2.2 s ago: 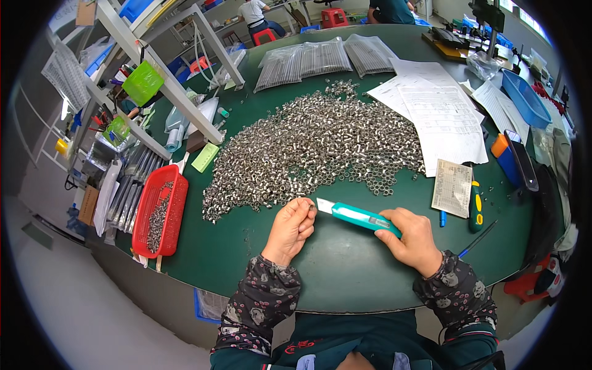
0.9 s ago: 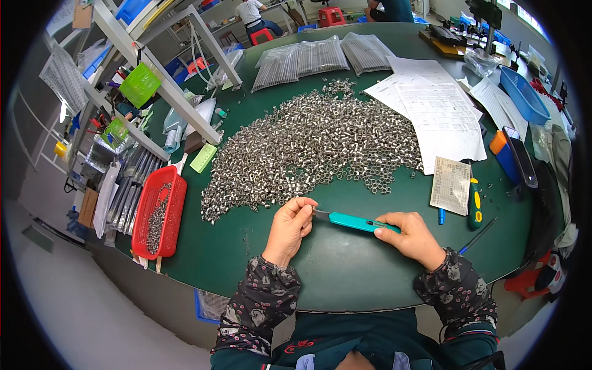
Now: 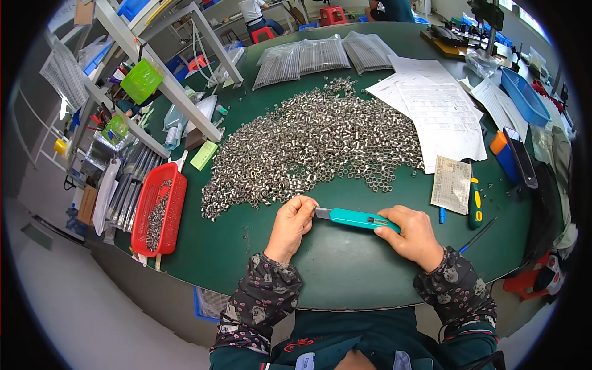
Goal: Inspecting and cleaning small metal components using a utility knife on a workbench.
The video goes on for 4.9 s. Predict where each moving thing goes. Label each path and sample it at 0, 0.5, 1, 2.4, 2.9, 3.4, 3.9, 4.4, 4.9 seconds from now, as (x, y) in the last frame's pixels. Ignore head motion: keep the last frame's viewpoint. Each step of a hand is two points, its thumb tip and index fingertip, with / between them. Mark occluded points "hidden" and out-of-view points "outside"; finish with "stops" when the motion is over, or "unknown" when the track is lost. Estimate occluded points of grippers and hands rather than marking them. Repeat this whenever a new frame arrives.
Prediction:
teal utility knife: (361, 220) (360, 221) (360, 221) (361, 220) (361, 221) (363, 218) (364, 215) (375, 198) (398, 171)
left hand: (310, 201)/(316, 207) (308, 200)/(314, 209) (309, 201)/(313, 213) (311, 204)/(311, 196) (310, 204)/(312, 199) (312, 206)/(316, 203) (310, 204)/(316, 205) (302, 198)/(310, 204) (357, 200)/(355, 198)
right hand: (378, 231)/(381, 219) (378, 232)/(381, 219) (380, 232)/(383, 218) (379, 231)/(379, 226) (379, 231)/(380, 226) (382, 230)/(384, 217) (384, 226)/(390, 212) (398, 213)/(399, 200) (407, 196)/(412, 186)

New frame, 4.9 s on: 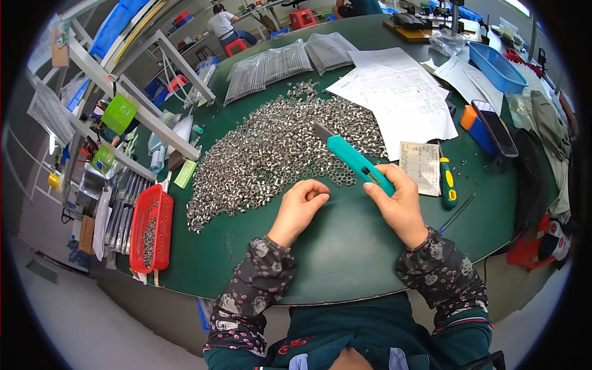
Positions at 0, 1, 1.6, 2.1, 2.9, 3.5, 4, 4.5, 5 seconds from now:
teal utility knife: (356, 163) (338, 193) (327, 214) (327, 215) (328, 214) (335, 195) (331, 208) stops
small metal ring: hidden (282, 198) (283, 203) (282, 209) (283, 214) (279, 210) (281, 198) (284, 203) (285, 206)
left hand: (325, 196)/(324, 195) (273, 198)/(281, 197) (276, 200)/(282, 200) (275, 201)/(283, 206) (278, 201)/(283, 212) (271, 199)/(280, 214) (275, 201)/(280, 198) (280, 203)/(281, 199) (279, 205)/(282, 201)
right hand: (369, 186)/(373, 176) (350, 213)/(353, 198) (345, 227)/(341, 213) (346, 226)/(344, 207) (350, 224)/(347, 204) (359, 210)/(358, 191) (349, 220)/(347, 209) (347, 224)/(346, 215) (348, 223)/(347, 210)

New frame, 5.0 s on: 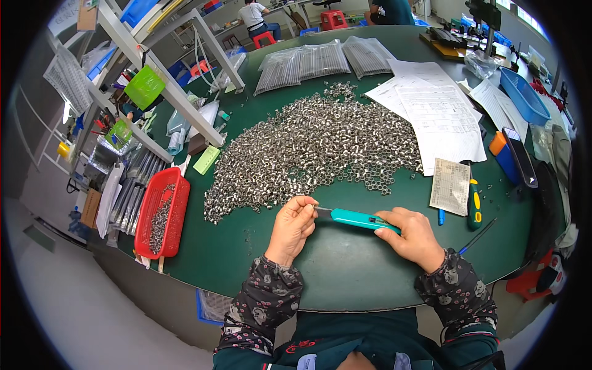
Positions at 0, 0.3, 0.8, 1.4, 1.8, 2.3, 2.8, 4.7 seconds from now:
teal utility knife: (362, 220) (362, 219) (366, 209) (365, 214) (361, 222) (368, 208) (362, 220) (372, 210)
right hand: (379, 233)/(378, 219) (380, 231)/(381, 216) (386, 225)/(387, 205) (382, 229)/(385, 214) (378, 235)/(377, 222) (381, 228)/(386, 213) (377, 235)/(379, 221) (387, 223)/(391, 207)

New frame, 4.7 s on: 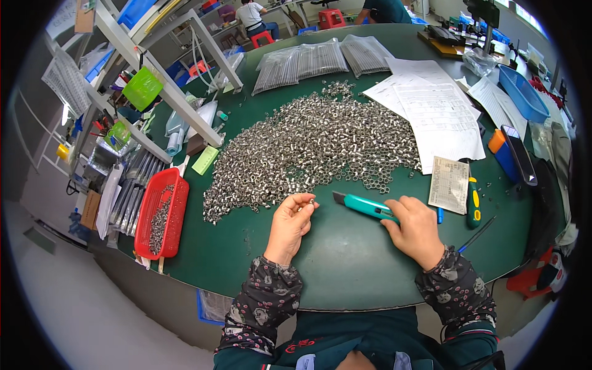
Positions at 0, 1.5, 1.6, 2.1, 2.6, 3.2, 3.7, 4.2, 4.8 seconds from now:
teal utility knife: (372, 209) (365, 209) (360, 214) (360, 222) stops
small metal ring: hidden (311, 199) (308, 200) (314, 206) (313, 211) (314, 214) (313, 218) (312, 203) (313, 204)
left hand: (311, 205)/(313, 197) (306, 201)/(311, 197) (301, 200)/(308, 198) (308, 202)/(315, 202) (307, 203)/(314, 208) (308, 203)/(310, 214) (310, 205)/(310, 217) (305, 202)/(310, 199) (307, 203)/(310, 198)
right hand: (387, 222)/(391, 206) (379, 227)/(379, 214) (376, 230)/(376, 217) (376, 235)/(374, 224) (377, 235)/(378, 220) (378, 234)/(379, 219) (380, 231)/(382, 213) (381, 232)/(382, 216) (377, 234)/(377, 222)

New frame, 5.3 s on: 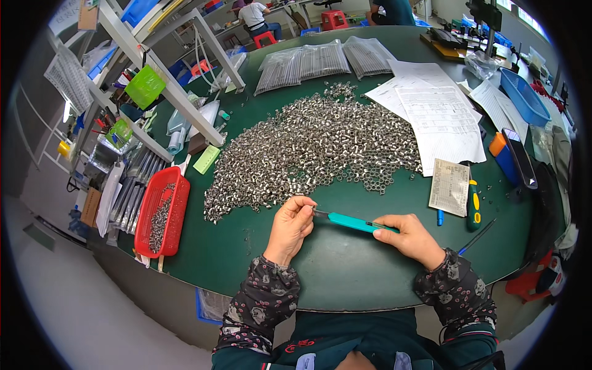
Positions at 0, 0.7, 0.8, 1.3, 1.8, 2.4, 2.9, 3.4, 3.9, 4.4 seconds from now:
teal utility knife: (359, 225) (359, 222) (360, 222) (359, 222) (377, 195) (371, 209) (360, 223) stops
right hand: (375, 235)/(374, 227) (377, 234)/(379, 220) (377, 234)/(379, 219) (377, 233)/(380, 220) (391, 215)/(397, 201) (383, 231)/(388, 212) (375, 239)/(374, 224) (375, 237)/(371, 231) (376, 237)/(376, 220) (374, 241)/(374, 224)

